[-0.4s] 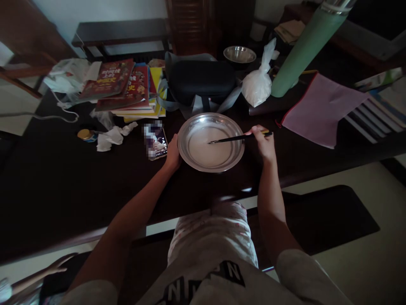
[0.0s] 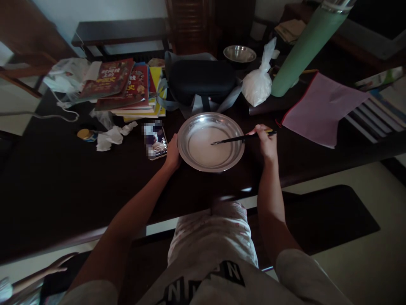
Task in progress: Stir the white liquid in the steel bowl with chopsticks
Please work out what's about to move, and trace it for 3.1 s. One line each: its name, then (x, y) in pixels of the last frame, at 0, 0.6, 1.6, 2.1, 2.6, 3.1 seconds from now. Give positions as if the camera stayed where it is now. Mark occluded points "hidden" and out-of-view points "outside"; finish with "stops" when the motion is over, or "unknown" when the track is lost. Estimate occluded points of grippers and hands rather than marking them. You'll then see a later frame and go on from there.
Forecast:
pair of black chopsticks with gold ends: (244, 137) (238, 139) (240, 141) (236, 139) (245, 139) (235, 141)

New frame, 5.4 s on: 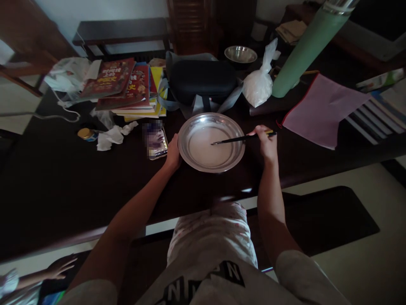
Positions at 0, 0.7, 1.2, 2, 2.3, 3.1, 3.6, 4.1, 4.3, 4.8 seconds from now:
pair of black chopsticks with gold ends: (244, 138) (244, 138) (239, 142) (237, 141) (240, 143) (236, 141) (243, 137) (244, 140) (238, 138) (244, 140)

